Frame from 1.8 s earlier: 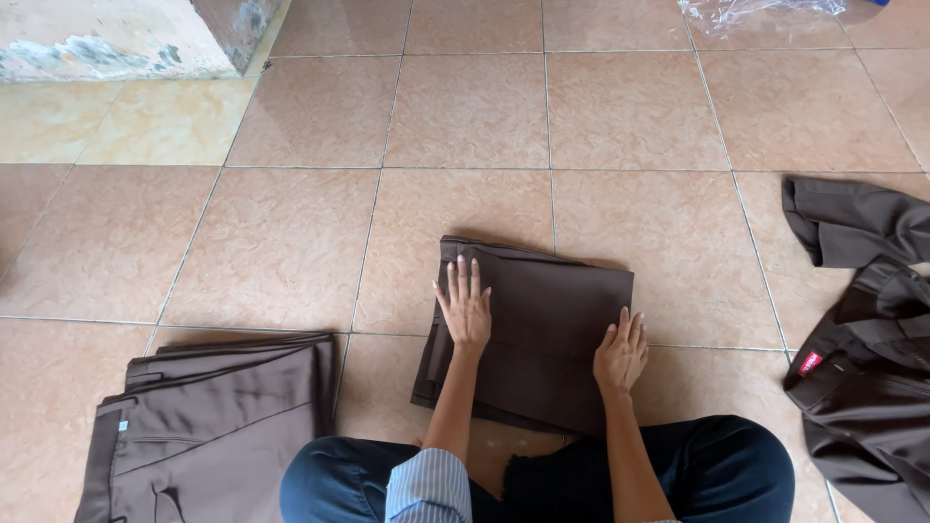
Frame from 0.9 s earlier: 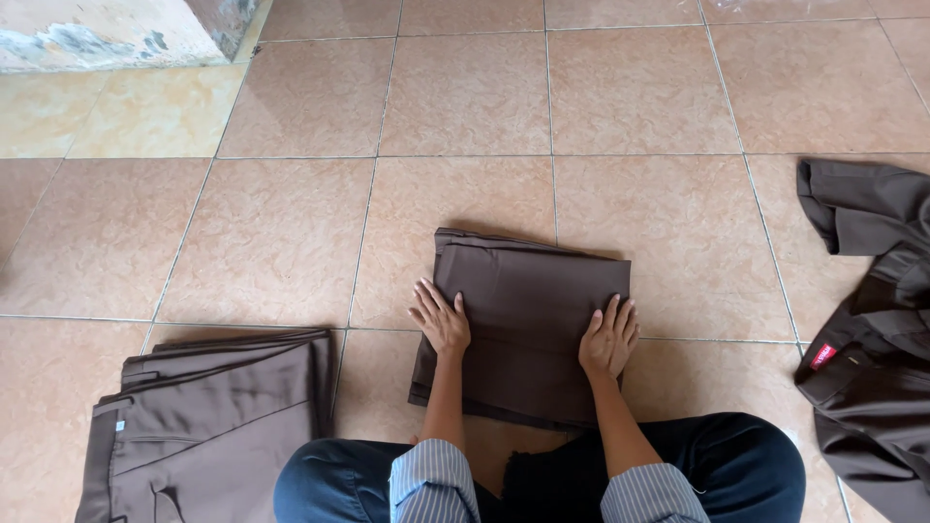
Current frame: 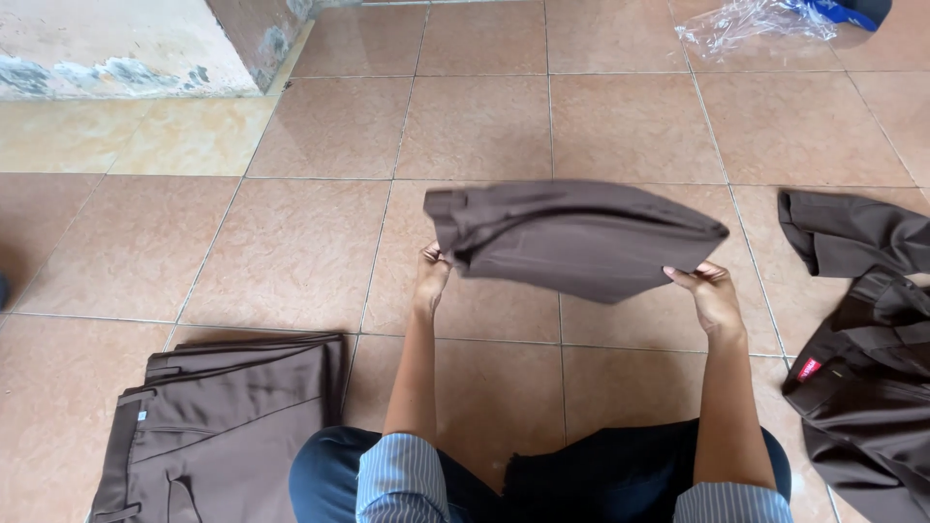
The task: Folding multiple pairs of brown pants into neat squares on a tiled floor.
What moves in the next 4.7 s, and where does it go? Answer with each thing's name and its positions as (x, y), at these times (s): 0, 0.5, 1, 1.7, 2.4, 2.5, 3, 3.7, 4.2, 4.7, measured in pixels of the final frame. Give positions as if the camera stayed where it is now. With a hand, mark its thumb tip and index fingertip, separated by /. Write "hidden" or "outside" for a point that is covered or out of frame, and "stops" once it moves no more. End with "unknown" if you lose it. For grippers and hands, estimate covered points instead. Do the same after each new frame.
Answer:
folded brown pants: (571, 241) (544, 340) (537, 341) (537, 341) (507, 320) (469, 298) (178, 346) (228, 478) (221, 484) (223, 470)
left hand: (467, 264)/(463, 252) (441, 335)/(447, 332) (527, 324)/(514, 296) (476, 321)/(439, 306) (417, 285)/(408, 275) (368, 273)/(356, 261) (24, 353)/(3, 338) (98, 514)/outside outside outside
right hand: (665, 275)/(673, 255) (649, 368)/(631, 363) (553, 327)/(553, 303) (614, 336)/(633, 327) (581, 302)/(593, 290) (545, 283)/(556, 268) (297, 313)/(303, 298) (332, 437)/(350, 421) (332, 419)/(345, 392) (349, 398)/(361, 392)

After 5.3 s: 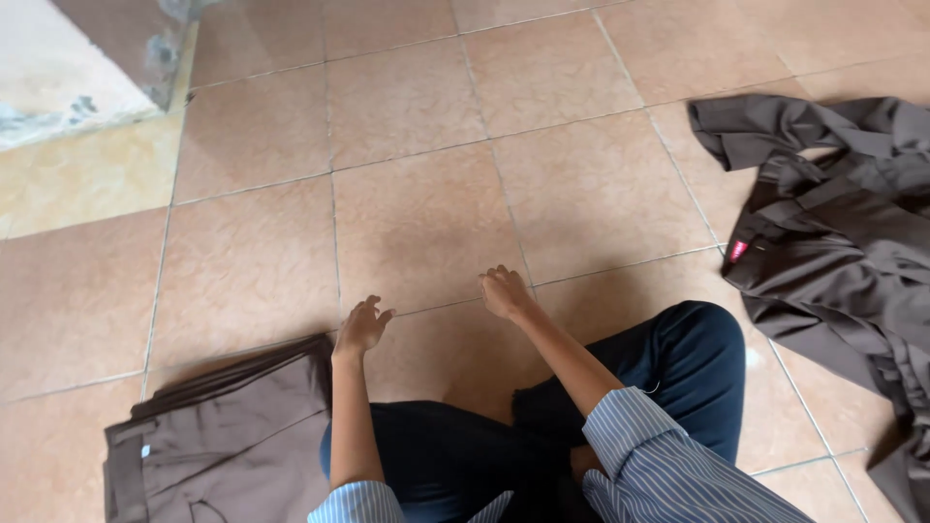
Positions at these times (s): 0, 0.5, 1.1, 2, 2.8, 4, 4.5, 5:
long brown pants: hidden outside outside (886, 191) (603, 280) (550, 278) (562, 252) (553, 276)
left hand: (393, 311)/(378, 301) (494, 315)/(478, 291) (522, 335)/(499, 297) (521, 305)/(501, 288) (489, 340)/(482, 345) (528, 252)/(474, 238) (475, 230)/(468, 228) (481, 227)/(447, 215)
right hand: (486, 289)/(486, 294) (638, 234)/(634, 232) outside (708, 149)/(703, 157) (592, 235)/(619, 209) (555, 204)/(564, 204) (607, 184)/(611, 180) (557, 351)/(527, 321)

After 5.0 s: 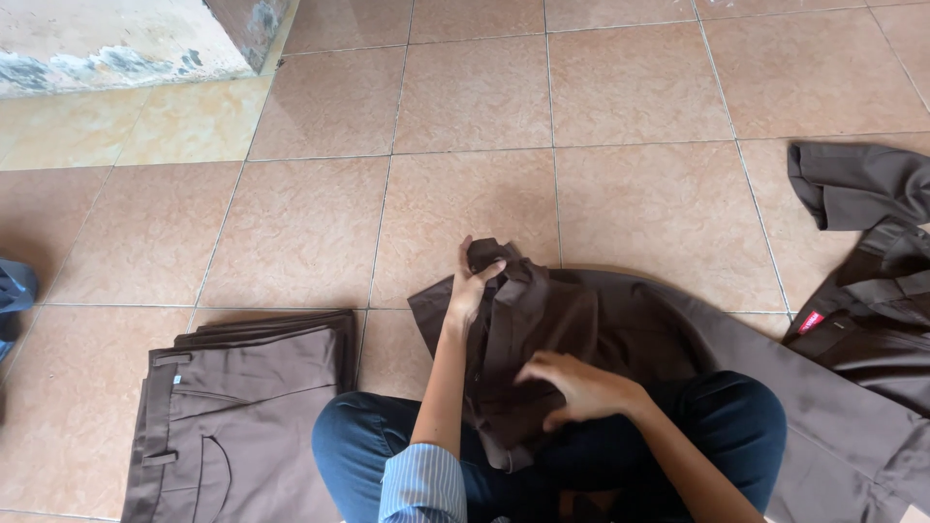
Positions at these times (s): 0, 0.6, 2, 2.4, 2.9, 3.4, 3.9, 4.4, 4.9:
long brown pants: (567, 334) (584, 211) (586, 272) (591, 281) (614, 279) (635, 252) (598, 239) (589, 214) (593, 211)
left hand: (503, 262)/(473, 238) (483, 119)/(458, 104) (497, 253)/(489, 243) (547, 251)/(537, 223) (590, 245)/(603, 191) (589, 204)/(565, 216) (522, 125)/(511, 143) (440, 140)/(448, 130) (495, 185)/(506, 199)
right hand: (549, 421)/(525, 379) (631, 104)/(634, 75) (570, 294)/(562, 289) (554, 230)/(555, 221) (580, 266)/(591, 225) (671, 175)/(657, 143) (570, 288)/(638, 256) (680, 175)/(695, 158) (539, 236)/(549, 160)

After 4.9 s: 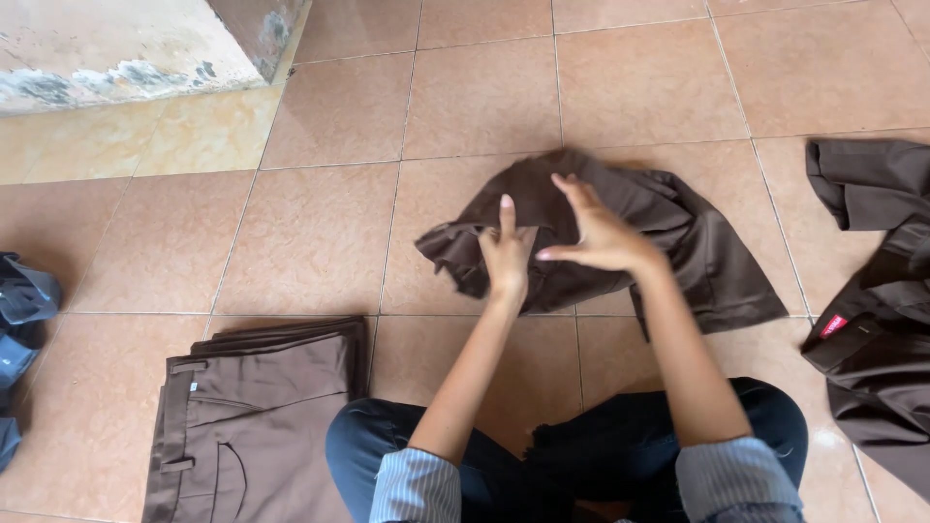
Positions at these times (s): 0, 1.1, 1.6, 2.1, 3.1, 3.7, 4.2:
long brown pants: (603, 225) (577, 195) (525, 245) (528, 266) (585, 239) (527, 272) (535, 286)
left hand: (503, 201)/(515, 213) (358, 163)/(394, 179) (402, 168)/(433, 200) (417, 215)/(441, 215) (376, 216)/(389, 243) (353, 311)/(355, 317) (373, 295)/(349, 330)
right hand: (549, 251)/(557, 174) (760, 167)/(770, 140) (553, 310)/(562, 300) (547, 337)/(536, 334) (760, 153)/(761, 144) (585, 311)/(575, 312) (700, 308)/(740, 316)

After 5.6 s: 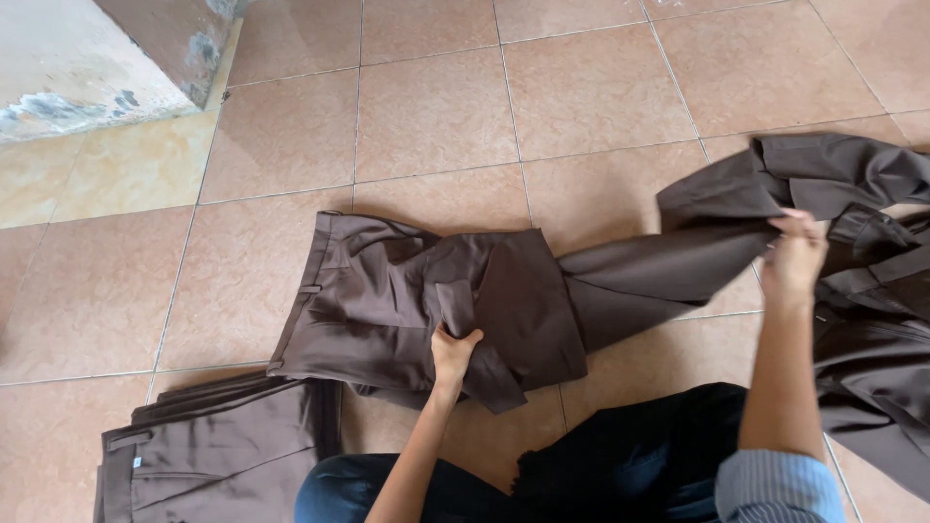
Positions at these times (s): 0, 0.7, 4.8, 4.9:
long brown pants: (494, 305) (501, 323) (570, 327) (570, 329)
left hand: (481, 334)/(462, 324) (501, 279)/(503, 280) (301, 380)/(304, 390) (306, 377)/(286, 381)
right hand: (779, 224)/(779, 217) (793, 281)/(813, 267) (908, 315)/(910, 328) (899, 309)/(909, 308)

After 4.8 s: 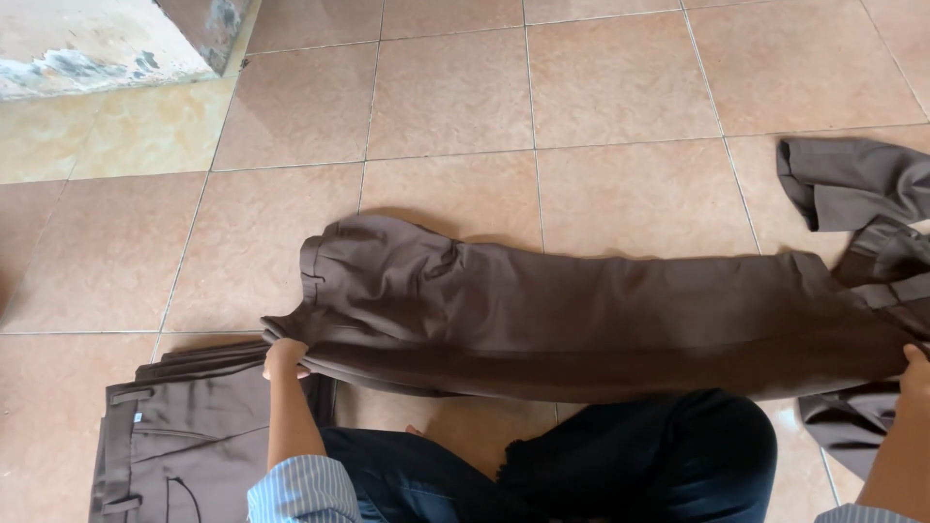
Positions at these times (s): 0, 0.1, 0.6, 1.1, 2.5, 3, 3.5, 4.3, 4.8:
long brown pants: (567, 323) (566, 324) (502, 323) (497, 320) (492, 329) (533, 323) (567, 317) (533, 309) (533, 316)
left hand: (297, 353)/(299, 363) (301, 351)/(282, 353) (570, 268)/(567, 268) (612, 287)/(600, 272) (665, 338)/(663, 316) (437, 313)/(438, 305) (320, 308)/(295, 298) (300, 330)/(289, 334) (292, 326)/(273, 329)
right hand: (916, 338)/(915, 350) (906, 331)/(917, 330) (663, 286)/(657, 268) (661, 292)/(658, 287) (679, 277)/(690, 269) unknown

